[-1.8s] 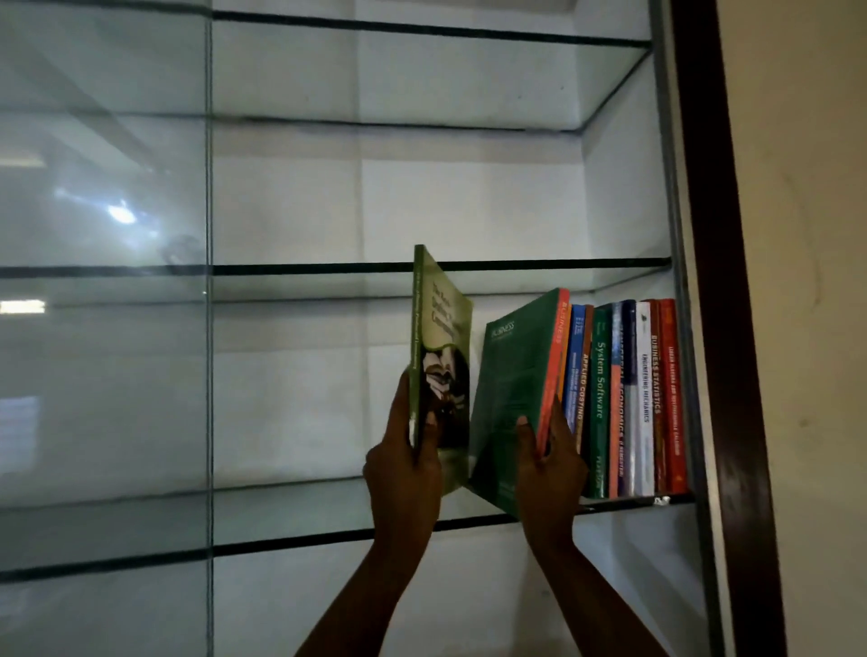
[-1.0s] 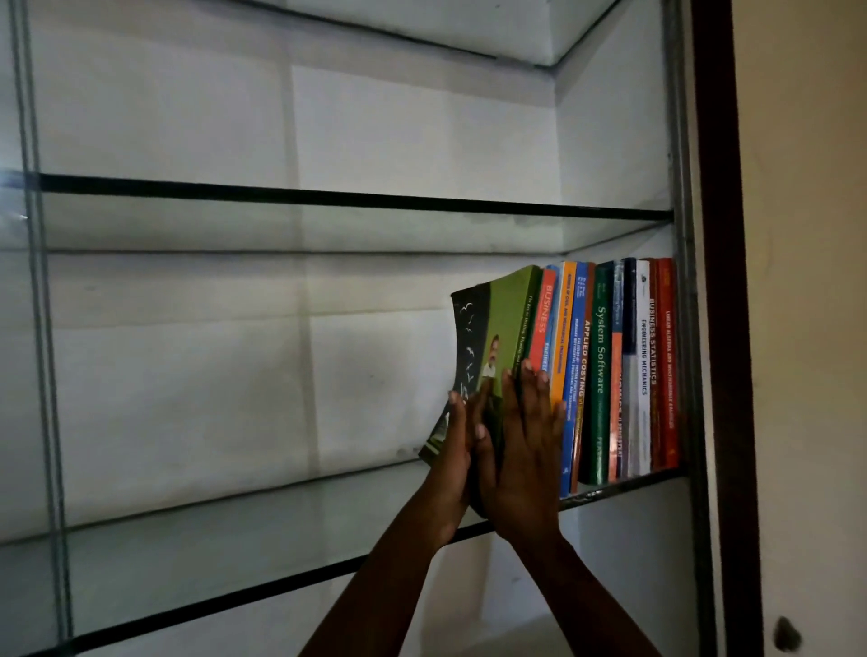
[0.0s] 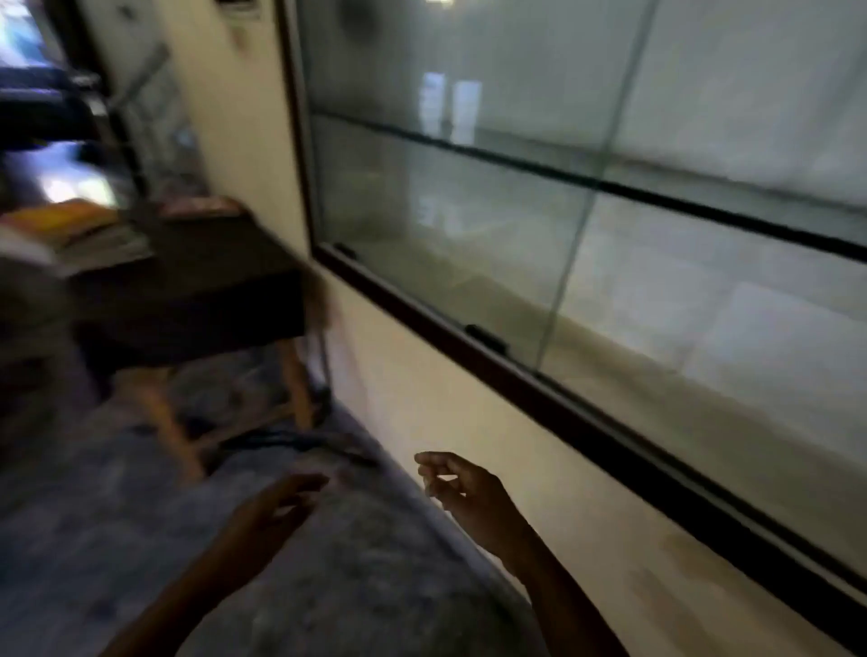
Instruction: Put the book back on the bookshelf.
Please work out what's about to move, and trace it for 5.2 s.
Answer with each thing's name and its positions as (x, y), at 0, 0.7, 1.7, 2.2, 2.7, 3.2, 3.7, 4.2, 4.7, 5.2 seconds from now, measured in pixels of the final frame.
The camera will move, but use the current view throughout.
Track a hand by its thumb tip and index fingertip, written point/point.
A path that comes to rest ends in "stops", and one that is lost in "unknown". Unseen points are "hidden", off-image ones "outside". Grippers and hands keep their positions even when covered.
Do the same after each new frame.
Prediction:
red Corporate Accounting book: (201, 206) (201, 206) (201, 206) (201, 206) (201, 206) (191, 220) (183, 228) (194, 237) (197, 206) (110, 151)
black and green Chemistry lab manual: hidden hidden hidden hidden hidden hidden (153, 200) (174, 207) (157, 183) (58, 101)
left hand: (322, 515)/(326, 485) outside outside outside (46, 218)/(57, 212) (109, 216)/(122, 225) (111, 212)/(127, 216) (166, 210)/(174, 214) (155, 182)/(168, 181) (50, 103)/(68, 97)
right hand: (419, 480)/(411, 464) outside outside outside (55, 185)/(75, 188) (135, 206)/(155, 198) (133, 213)/(146, 209) (153, 214)/(170, 210) (146, 178)/(160, 178) (24, 100)/(37, 95)

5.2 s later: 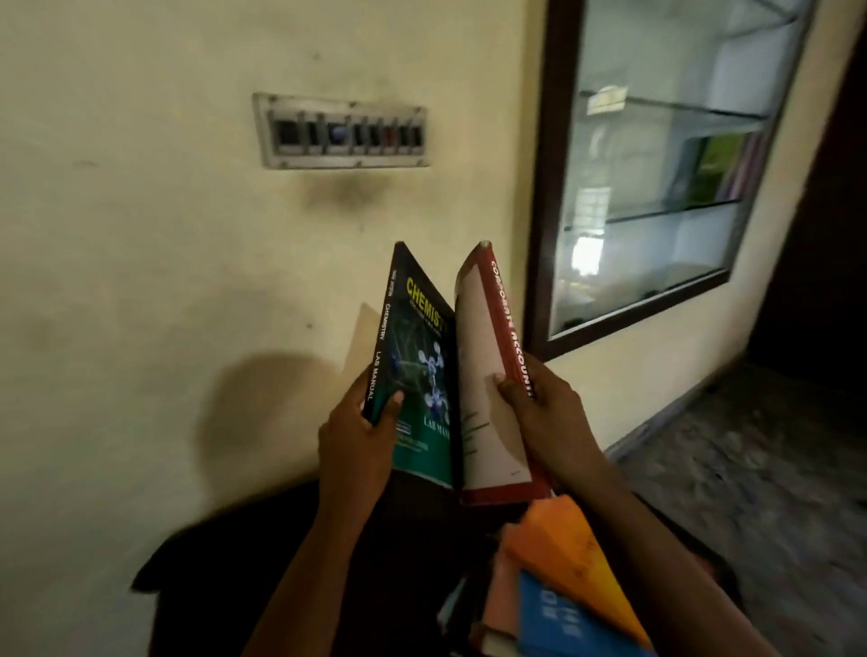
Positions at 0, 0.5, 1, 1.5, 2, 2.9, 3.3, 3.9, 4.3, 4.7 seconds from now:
red Corporate Accounting book: (494, 379) outside outside outside outside (755, 162) (733, 162) (737, 155) (747, 161) (747, 161)
black and green Chemistry lab manual: (416, 368) outside outside outside outside (779, 150) (741, 157) (726, 159) (742, 163) (742, 163)
left hand: (400, 390)/(382, 360) outside/(860, 412) outside outside outside/(847, 283) (765, 176)/(759, 164) (733, 175)/(724, 166) (712, 171)/(704, 173) (735, 189)/(727, 182) (773, 269)/(754, 273)
right hand: (499, 372)/(498, 345) outside outside outside outside (753, 172)/(755, 163) (724, 173)/(729, 165) (714, 180)/(722, 168) (734, 199)/(731, 187) (735, 280)/(728, 277)

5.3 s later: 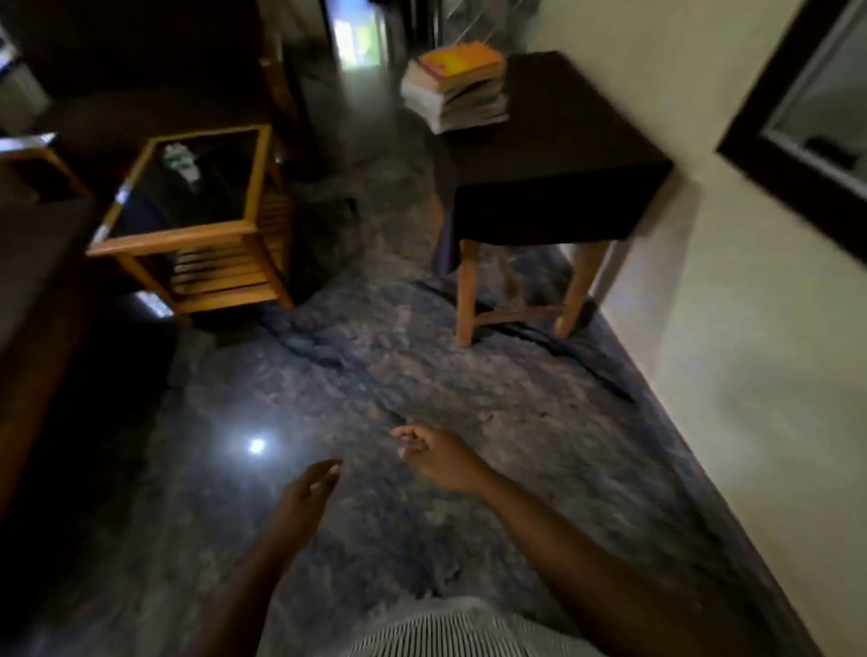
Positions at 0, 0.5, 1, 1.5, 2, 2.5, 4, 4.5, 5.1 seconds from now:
orange The Alchemist book: (461, 61) (461, 61) (461, 61) (440, 61) (455, 39) (443, 57) (443, 57) (443, 57) hidden
blue Robin Sharma book: hidden hidden (419, 49) (419, 49) (419, 49) (414, 28) outside stops
peach Administrative Law book with blue spine: hidden hidden hidden hidden (401, 52) (401, 52) (432, 31) (448, 46) (436, 52)
cream Jurisprudence book: hidden hidden hidden hidden hidden hidden (418, 40) (439, 60) (438, 14)
left hand: (331, 481)/(343, 470) (318, 352)/(326, 354) (323, 172)/(330, 169) (387, 61)/(391, 49) (423, 74)/(430, 67) (420, 70)/(430, 64) (425, 52)/(436, 52) (441, 74)/(456, 65) (443, 29)/(468, 14)
right hand: (404, 459)/(402, 444) (455, 391)/(457, 396) (354, 126)/(348, 121) (412, 53)/(438, 49) (451, 58)/(473, 32) (442, 51)/(454, 48) (428, 65)/(454, 53) (439, 82)/(464, 75) (441, 65)/(460, 64)

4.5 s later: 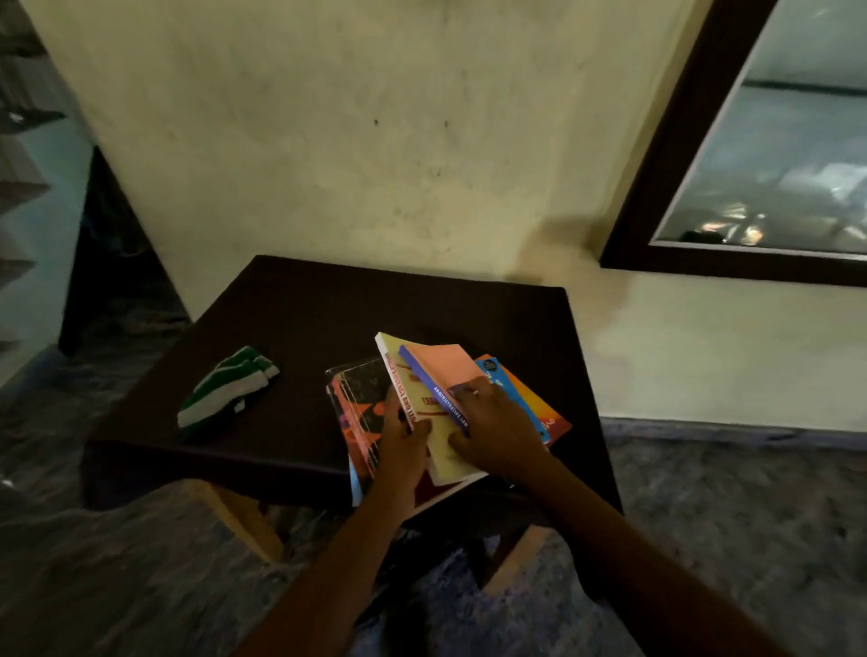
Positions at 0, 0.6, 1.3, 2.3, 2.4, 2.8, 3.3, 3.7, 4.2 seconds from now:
peach Administrative Law book with blue spine: (444, 379) (612, 420) outside outside outside outside outside outside outside
cream Jurisprudence book: (423, 406) (558, 371) outside outside outside outside outside outside outside
left hand: (429, 418)/(400, 382) (552, 378)/(535, 327) outside outside outside outside outside outside outside
right hand: (446, 430)/(452, 385) (627, 426)/(634, 396) outside outside outside outside outside outside outside

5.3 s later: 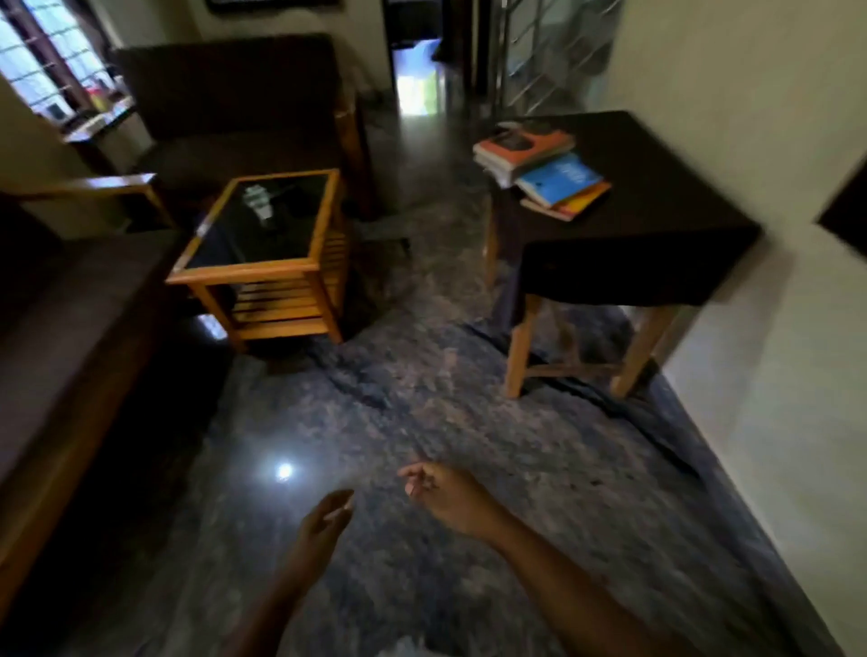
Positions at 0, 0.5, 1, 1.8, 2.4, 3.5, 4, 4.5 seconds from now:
orange and black English grammar book: (523, 145) (523, 145) (523, 145) (522, 151) (530, 125) (389, 350) (430, 566) outside
black English Grammar & Composition book: hidden hidden hidden (495, 137) (517, 125) (465, 250) (570, 461) outside
left hand: (344, 519)/(355, 505) (316, 386)/(324, 382) (382, 204)/(390, 202) (487, 142)/(493, 139) (513, 130)/(520, 130) (454, 245)/(481, 257) (569, 447)/(603, 462) outside
right hand: (411, 492)/(405, 483) (455, 421)/(455, 422) (438, 174)/(435, 170) (491, 152)/(511, 139) (514, 121)/(532, 116) (384, 346)/(395, 363) (433, 584)/(446, 614) unknown

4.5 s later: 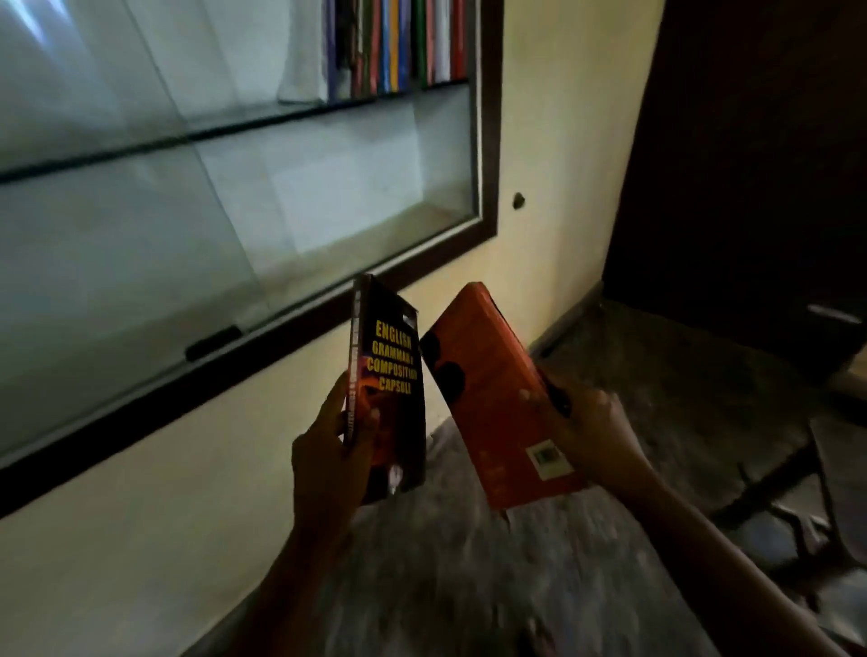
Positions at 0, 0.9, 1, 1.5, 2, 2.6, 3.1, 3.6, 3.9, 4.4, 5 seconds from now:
orange and black English grammar book: (499, 396) outside outside outside outside (313, 16) (313, 16) hidden hidden hidden hidden
black English Grammar & Composition book: (386, 386) outside outside (283, 6) outside (294, 19) (294, 19) hidden hidden hidden hidden
left hand: (373, 409)/(346, 370) outside outside (296, 21)/outside outside/(295, 8) (285, 23)/(293, 27) (316, 267)/(310, 275) outside outside unknown
right hand: (526, 385)/(519, 362) outside outside (300, 33)/outside (285, 42)/(307, 5) (313, 84)/(316, 42) (324, 252)/(305, 245) outside outside outside unknown

